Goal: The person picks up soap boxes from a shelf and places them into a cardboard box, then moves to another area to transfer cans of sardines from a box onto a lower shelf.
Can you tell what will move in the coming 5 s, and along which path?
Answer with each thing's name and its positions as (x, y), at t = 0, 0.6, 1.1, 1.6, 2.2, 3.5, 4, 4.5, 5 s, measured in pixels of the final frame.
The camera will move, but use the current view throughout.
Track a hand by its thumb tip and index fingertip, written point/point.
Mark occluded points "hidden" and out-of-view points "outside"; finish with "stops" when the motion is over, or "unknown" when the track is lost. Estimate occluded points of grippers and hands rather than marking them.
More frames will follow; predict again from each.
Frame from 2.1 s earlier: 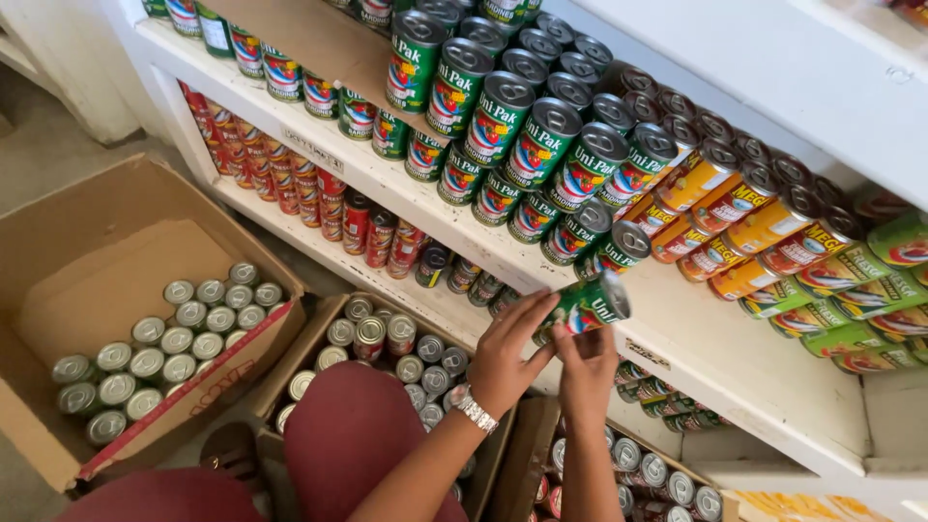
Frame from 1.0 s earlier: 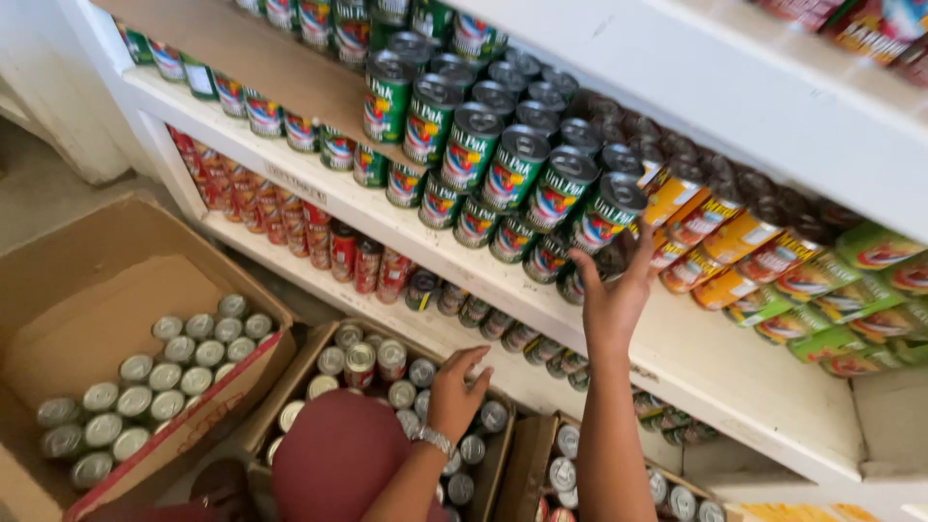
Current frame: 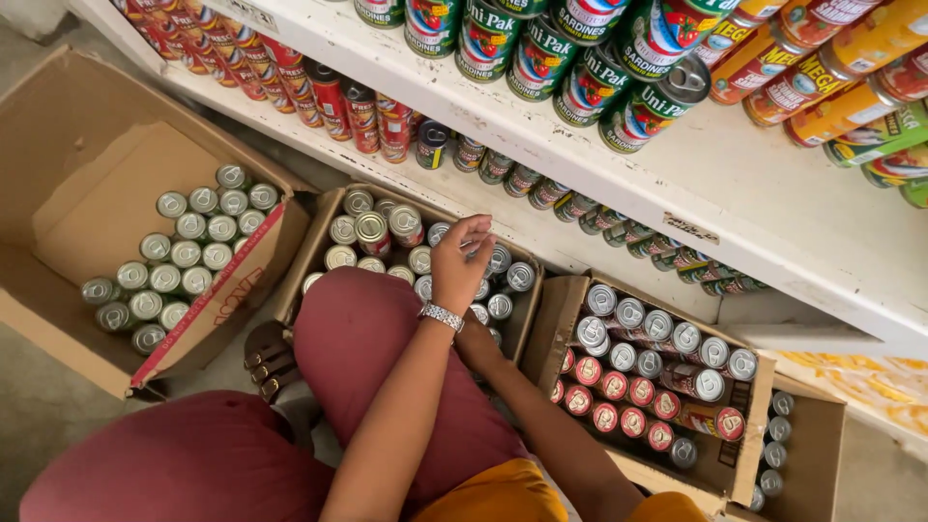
green Uni-Pak sardine can: hidden (509, 286) (503, 256) (497, 245) (463, 223) (487, 245) (493, 244) (507, 250) (534, 249)
green Uni-Pak sardine can: hidden hidden hidden hidden (578, 297) (677, 140) (663, 73) (655, 65) (684, 64)
left hand: (493, 238)/(488, 217) (506, 263)/(500, 244) (516, 260)/(490, 260) (503, 244)/(497, 248) (458, 221)/(467, 219) (480, 243)/(484, 235) (472, 245)/(481, 227) (495, 250)/(498, 229) (526, 272)/(512, 222)
right hand: (451, 332)/(446, 311) (525, 285)/(527, 268) (523, 278)/(529, 263) (520, 293)/(521, 263) (617, 276)/(568, 271) (645, 170)/(698, 128) (651, 117)/(685, 72) (651, 114)/(672, 76) (516, 283)/(539, 245)

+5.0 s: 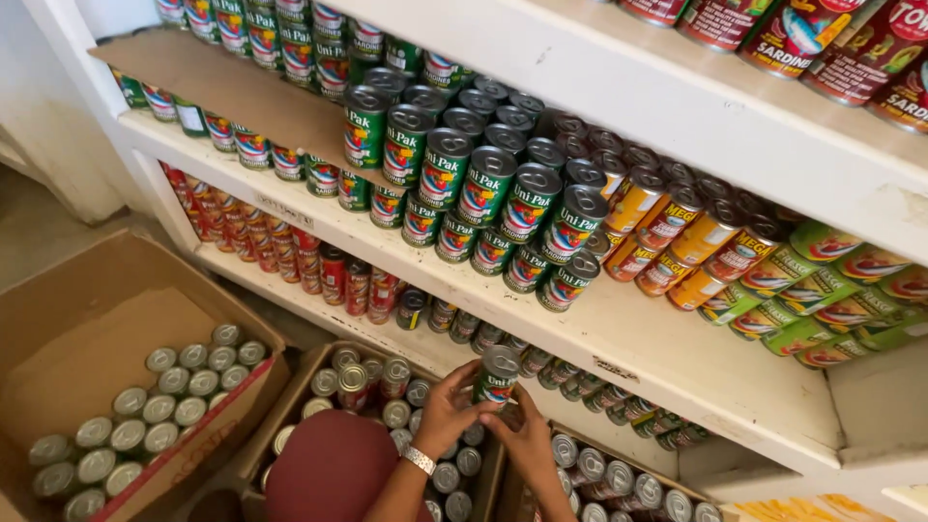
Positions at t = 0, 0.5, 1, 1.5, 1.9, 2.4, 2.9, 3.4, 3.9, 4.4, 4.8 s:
green Uni-Pak sardine can: (496, 377) (583, 329) (620, 213) (613, 213) (614, 221) (575, 216) stops
green Uni-Pak sardine can: hidden hidden hidden hidden hidden hidden (490, 418) (498, 390) (442, 359) stops
left hand: (492, 405)/(480, 361) (490, 407)/(483, 357) (490, 409)/(487, 370) (490, 408)/(489, 371) (489, 410)/(485, 374) (462, 378)/(455, 364) (471, 399)/(469, 373) (501, 420)/(493, 386) (468, 382)/(449, 361) (469, 375)/(440, 351) (467, 374)/(449, 356)
right hand: (484, 416)/(503, 382) (586, 355)/(596, 345) (603, 233)/(611, 244) (583, 243)/(605, 223) (591, 252)/(620, 233) (488, 439)/(481, 422) (482, 426)/(505, 396) (501, 400)/(514, 381) (446, 436)/(452, 410) (443, 433)/(448, 408) (574, 401)/(589, 374)

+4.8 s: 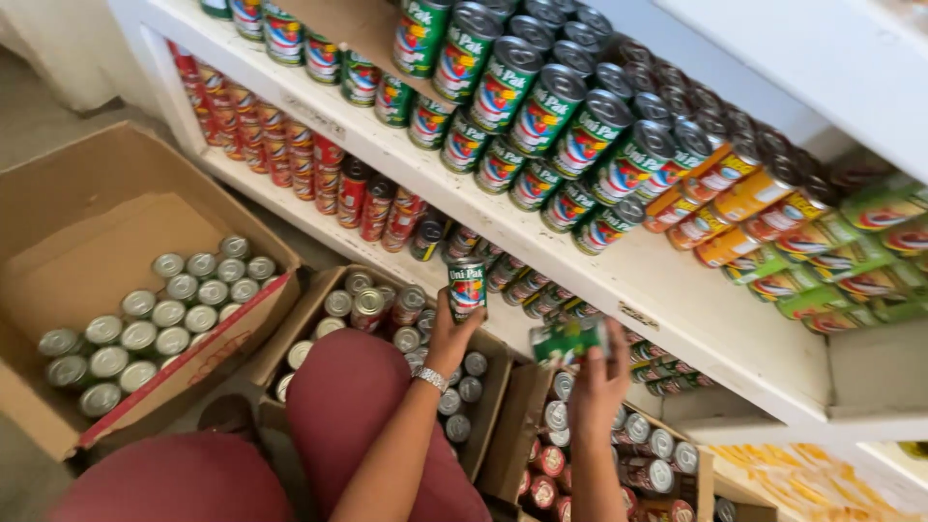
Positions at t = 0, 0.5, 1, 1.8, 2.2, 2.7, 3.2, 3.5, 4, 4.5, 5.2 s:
green Uni-Pak sardine can: (465, 289) (470, 293) (474, 296) (505, 309) (623, 262) (680, 188) (677, 183) (673, 191) (645, 186) stops
green Uni-Pak sardine can: (568, 339) (644, 254) (637, 246) (626, 242) stops
left hand: (484, 311)/(467, 291) (477, 310)/(466, 289) (482, 315)/(468, 291) (506, 332)/(482, 288) (512, 341)/(495, 282) (496, 330)/(476, 280) (495, 325)/(474, 278) (491, 325)/(471, 279) (454, 298)/(447, 284) (468, 304)/(459, 286) (457, 292)/(427, 280)
right hand: (593, 347)/(609, 323) (637, 254)/(698, 237) (633, 240)/(693, 225) (503, 333)/(511, 313) (597, 276)/(628, 260) (645, 200)/(677, 201) (643, 203)/(674, 207) (629, 212)/(674, 202) (482, 345)/(487, 328) (452, 326)/(460, 314) (483, 296)/(484, 280)

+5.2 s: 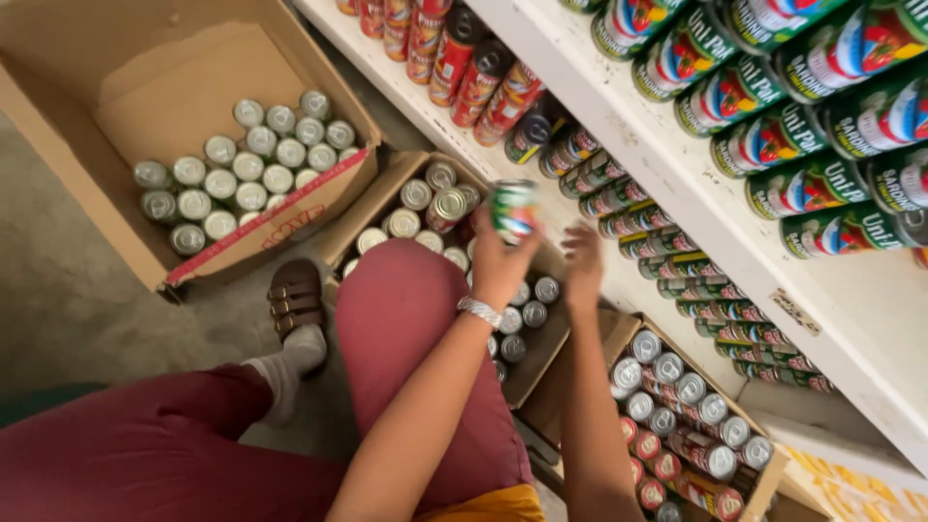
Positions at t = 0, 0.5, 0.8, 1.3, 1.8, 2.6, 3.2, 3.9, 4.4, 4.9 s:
green Uni-Pak sardine can: (513, 212) (483, 213) (485, 217) (494, 223) (522, 230) (536, 242) (645, 314) (635, 311) (651, 316) (782, 324)
green Uni-Pak sardine can: hidden hidden hidden (579, 301) (755, 328) (813, 277) (811, 256) (799, 188) hidden hidden
left hand: (549, 238)/(517, 215) (507, 222)/(484, 205) (499, 223)/(487, 207) (498, 231)/(493, 215) (522, 243)/(516, 223) (538, 257)/(528, 230) (633, 343)/(625, 278) (622, 342)/(611, 274) (637, 353)/(624, 275) (626, 352)/(641, 290)
right hand: (571, 243)/(576, 224) (493, 259)/(503, 234) (507, 257)/(511, 239) (604, 307)/(590, 290) (715, 329)/(769, 310) (771, 293)/(813, 283) (764, 273)/(821, 267) (772, 224)/(805, 200) (698, 335)/(722, 291) (737, 335)/(762, 313)

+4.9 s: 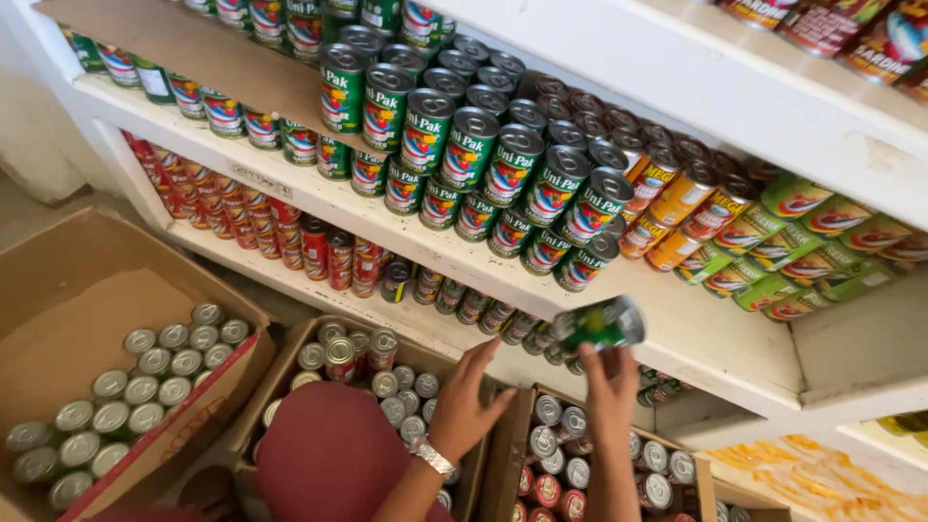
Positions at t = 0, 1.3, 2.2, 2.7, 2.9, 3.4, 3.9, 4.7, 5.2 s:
green Uni-Pak sardine can: (599, 325) (637, 191) (607, 189) stops
green Uni-Pak sardine can: hidden hidden hidden hidden hidden (457, 438) (466, 370) (434, 343) (416, 334)
left hand: (514, 392)/(497, 337) (478, 382)/(462, 343) (445, 365)/(433, 350) (445, 358)/(436, 344) (448, 362)/(440, 347) (456, 367)/(450, 351) (477, 381)/(456, 381) (437, 347)/(443, 347) (429, 346)/(428, 341)
right hand: (587, 347)/(599, 325) (606, 224)/(625, 209) (463, 417)/(466, 397) (450, 458)/(452, 442) (447, 455)/(450, 441) (458, 457)/(466, 426) (496, 365)/(487, 345) (422, 492)/(425, 464) (483, 400)/(473, 390)

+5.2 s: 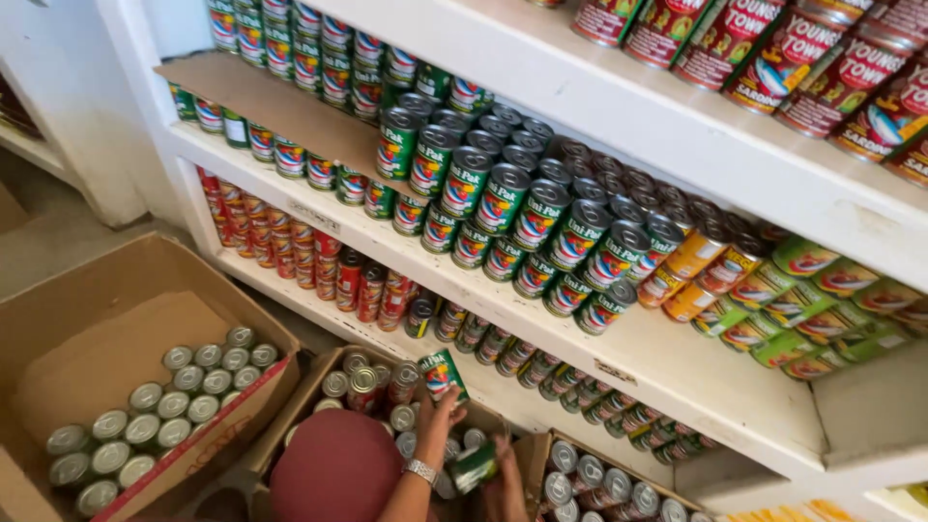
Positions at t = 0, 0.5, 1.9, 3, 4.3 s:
green Uni-Pak sardine can: (442, 377) (444, 379) (484, 401) (493, 405) (650, 273)
green Uni-Pak sardine can: (474, 467) (549, 401) (630, 320) (614, 321) (614, 321)
left hand: (455, 390)/(453, 386) (450, 396)/(447, 383) (487, 421)/(479, 389) (497, 431)/(478, 378) (495, 426)/(491, 394)
right hand: (504, 452)/(493, 441) (565, 413)/(560, 372) (606, 331)/(655, 322) (484, 419)/(496, 387) (619, 290)/(679, 272)

